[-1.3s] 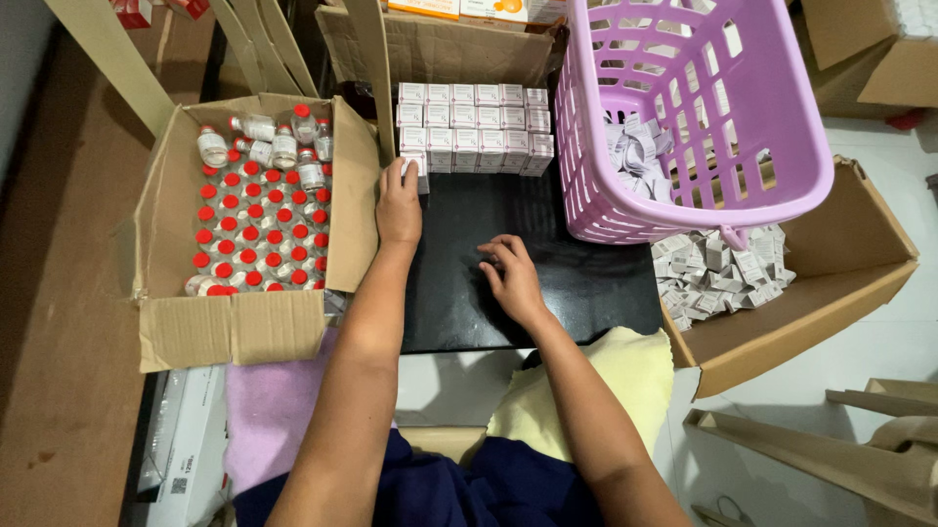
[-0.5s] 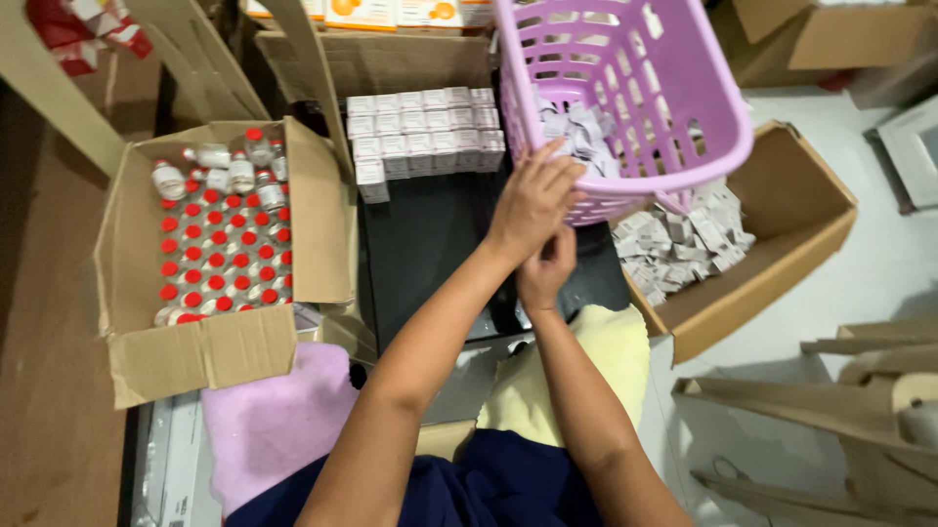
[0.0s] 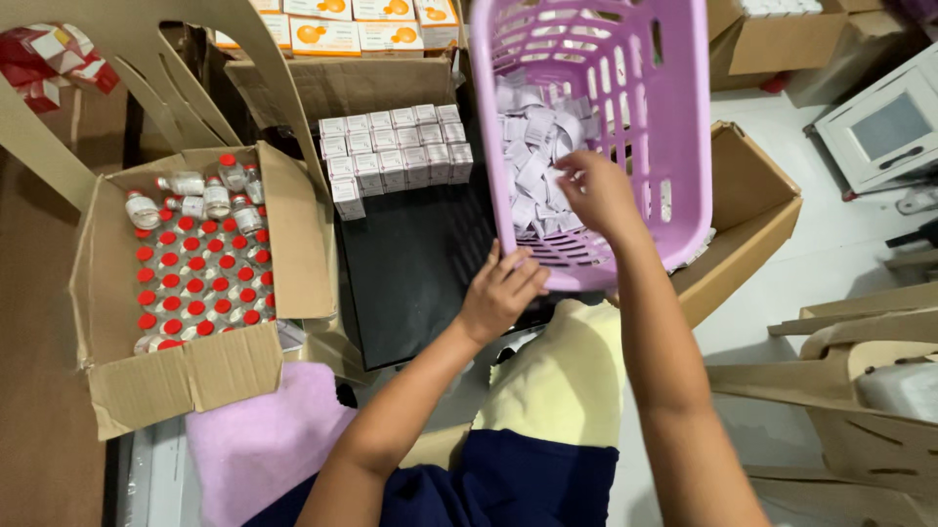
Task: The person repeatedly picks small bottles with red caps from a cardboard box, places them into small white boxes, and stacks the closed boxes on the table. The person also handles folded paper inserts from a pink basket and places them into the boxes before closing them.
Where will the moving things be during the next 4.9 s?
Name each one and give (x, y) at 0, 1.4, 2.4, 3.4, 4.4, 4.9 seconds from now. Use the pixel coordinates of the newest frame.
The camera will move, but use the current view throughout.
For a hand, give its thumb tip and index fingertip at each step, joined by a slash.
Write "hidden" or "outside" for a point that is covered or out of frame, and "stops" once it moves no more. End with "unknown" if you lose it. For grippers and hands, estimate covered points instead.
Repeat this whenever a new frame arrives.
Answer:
pink plastic basket: (589, 139) (593, 112) stops
folded paper insert: hidden (461, 237) (410, 268) (420, 275) (428, 279) (428, 279)
small red-capped bottle: (215, 196) (215, 196) (197, 166) (471, 263) stops
left hand: (546, 289)/(545, 269) (403, 238)/(392, 217) (210, 179)/(190, 175) (456, 279)/(451, 251) (626, 263)/(631, 249) (624, 262)/(631, 245)
right hand: (562, 180)/(561, 167) (471, 253)/(475, 249) (412, 269)/(413, 252) (454, 274)/(481, 233) (588, 221)/(596, 208) (656, 218)/(657, 216)

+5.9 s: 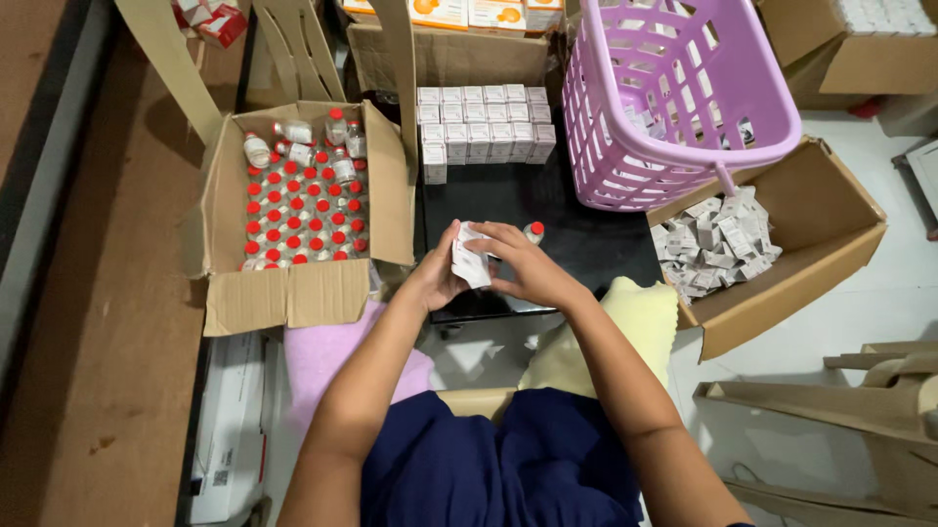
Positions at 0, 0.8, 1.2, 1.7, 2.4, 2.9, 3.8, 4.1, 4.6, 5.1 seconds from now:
folded paper insert: hidden hidden hidden hidden hidden hidden hidden hidden (484, 253) (566, 232)
small white box: (471, 256) (491, 221) (485, 215) (490, 214) (488, 220) (485, 229) (487, 236) (484, 225) (455, 224) (484, 206)
left hand: (451, 224)/(484, 238) (515, 273)/(484, 203) (502, 266)/(473, 195) (497, 267)/(478, 200) (497, 257)/(486, 218) (500, 269)/(478, 222) (498, 259)/(479, 209) (501, 260)/(484, 206) (474, 245)/(437, 204) (529, 265)/(516, 224)
right hand: (493, 288)/(466, 247) (506, 259)/(492, 217) (490, 261)/(513, 208) (494, 257)/(494, 233) (505, 239)/(503, 224) (500, 232)/(500, 227) (510, 228)/(506, 221) (514, 227)/(511, 229) (490, 263)/(491, 256) (579, 233)/(570, 226)

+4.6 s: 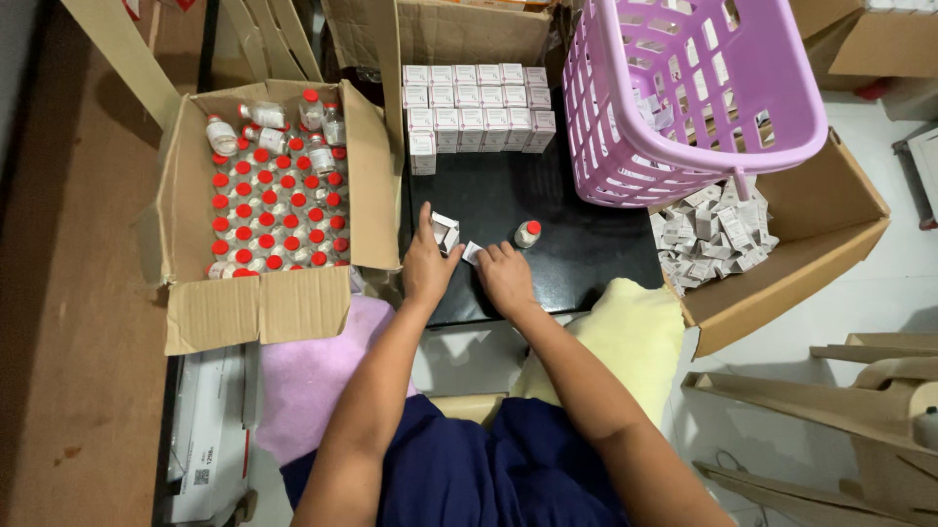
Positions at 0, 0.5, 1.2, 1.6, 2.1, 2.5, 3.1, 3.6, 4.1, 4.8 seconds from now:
folded paper insert: (473, 253) (561, 232) (560, 231) (545, 236) (540, 242) (530, 247) (525, 215) (529, 236) stops
small white box: (443, 233) (476, 223) (476, 223) (476, 223) (476, 223) (476, 223) (476, 223) (476, 223) (476, 223) (506, 209)
left hand: (463, 247)/(423, 203) (522, 271)/(509, 228) (531, 253)/(527, 222) (535, 254)/(525, 232) (535, 254)/(518, 233) (532, 242)/(514, 232) (528, 249)/(519, 227) (527, 241)/(522, 213) (522, 258)/(514, 217) (481, 237)/(480, 210)
right hand: (479, 266)/(480, 258) (575, 234)/(565, 226) (559, 238)/(565, 229) (547, 236)/(542, 231) (542, 237)/(541, 232) (526, 248)/(536, 230) (533, 238)/(542, 220) (531, 241)/(542, 220) stops

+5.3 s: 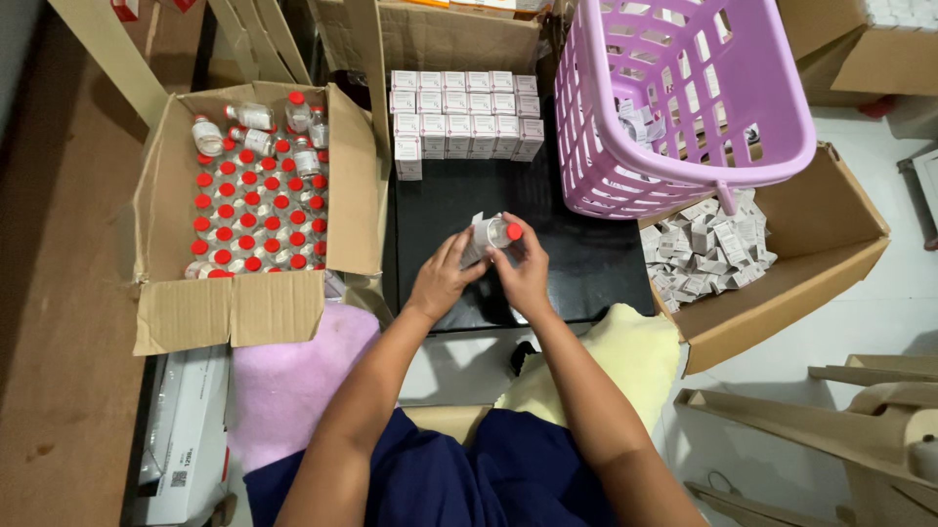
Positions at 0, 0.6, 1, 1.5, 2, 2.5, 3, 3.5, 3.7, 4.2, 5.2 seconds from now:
folded paper insert: (494, 236) (485, 253) hidden hidden hidden hidden hidden hidden hidden hidden hidden
small red-capped bottle: (503, 233) (494, 250) (493, 258) (490, 258) hidden hidden hidden hidden hidden hidden hidden
small white box: (476, 244) (475, 259) (478, 260) (480, 264) (479, 263) (477, 261) (480, 256) (471, 260) (469, 257) (453, 208) (435, 151)
left hand: (470, 267)/(490, 257) (478, 276)/(477, 257) (475, 280)/(477, 254) (476, 281)/(476, 252) (476, 279)/(474, 251) (477, 281)/(472, 239) (481, 267)/(473, 252) (481, 279)/(469, 243) (482, 277)/(463, 241) (469, 231)/(448, 208) (452, 175)/(429, 155)
right hand: (489, 250)/(504, 217) (489, 271)/(485, 238) (493, 271)/(486, 246) (489, 268)/(489, 252) (491, 265)/(479, 252) (495, 275)/(475, 257) (496, 245)/(501, 236) (468, 275)/(475, 259) (470, 277)/(474, 266) (483, 263)/(482, 246) (481, 263)/(480, 248)

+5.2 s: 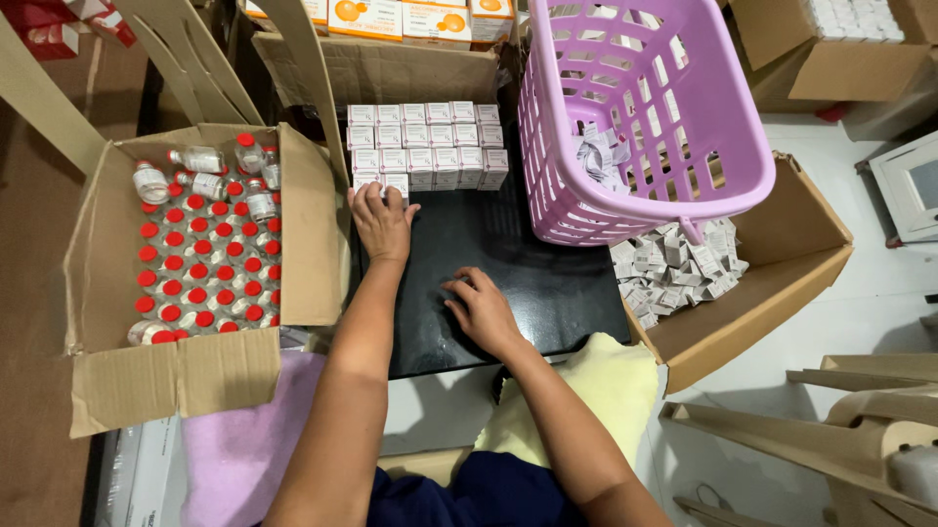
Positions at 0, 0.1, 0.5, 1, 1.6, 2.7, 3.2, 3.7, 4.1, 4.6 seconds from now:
pink plastic basket: (639, 120) (639, 120) (627, 121) (622, 145) (656, 158) (656, 167) (655, 168) (667, 171) (637, 138) (629, 158)
folded paper insert: hidden hidden hidden hidden hidden hidden hidden hidden (640, 145) (530, 276)
left hand: (418, 206)/(391, 187) (420, 206)/(389, 185) (571, 216)/(565, 170) (574, 292)/(580, 272) (567, 316)/(576, 300) (551, 329)/(567, 316) (550, 328)/(565, 314) (548, 328)/(563, 319) (567, 254)/(573, 231) (503, 262)/(506, 232)
right hand: (448, 302)/(446, 286) (448, 302)/(446, 286) (485, 274)/(491, 256) (644, 180)/(642, 175) (613, 178)/(609, 175) (605, 208)/(594, 185) (608, 215)/(601, 200) (587, 232)/(578, 225) (646, 166)/(650, 161) (541, 295)/(543, 285)

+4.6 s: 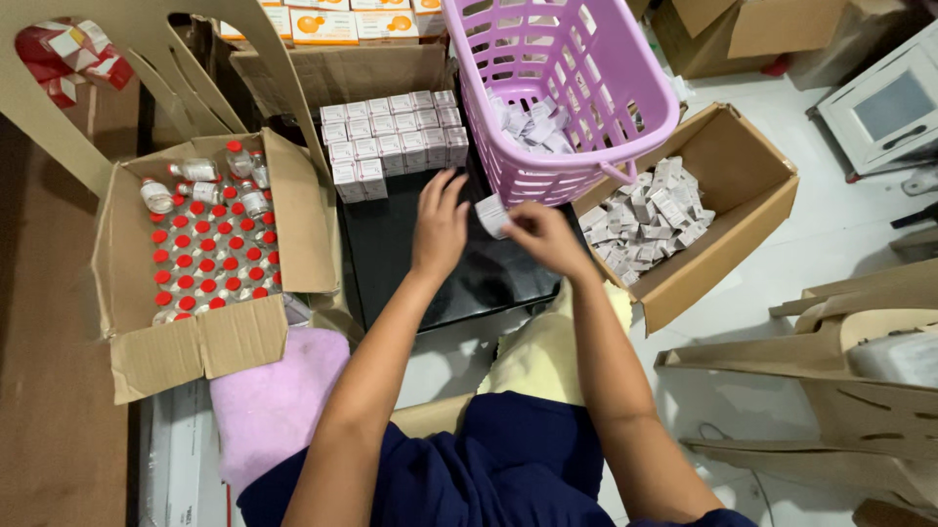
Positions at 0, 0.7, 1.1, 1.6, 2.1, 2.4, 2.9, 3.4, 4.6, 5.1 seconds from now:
folded paper insert: (492, 217) (468, 244) stops
small white box: hidden hidden (644, 210) (623, 206) (654, 189) (729, 162) (484, 250) (334, 270) (295, 243) (291, 243)
left hand: (466, 205)/(464, 177) (583, 234)/(590, 221) (630, 245)/(632, 226) (625, 241)/(626, 221) (624, 243)/(623, 224) (638, 242)/(633, 205) (484, 261)/(484, 241) (411, 292)/(379, 248) (416, 281)/(388, 244) (417, 285)/(385, 241)
right hand: (505, 231)/(506, 224) (617, 219)/(617, 217) (621, 249)/(636, 249) (602, 253)/(614, 242) (642, 220)/(652, 216) (688, 232)/(690, 228) (516, 242)/(511, 229) (424, 263)/(413, 269) (413, 268)/(409, 255) (411, 284)/(406, 265)

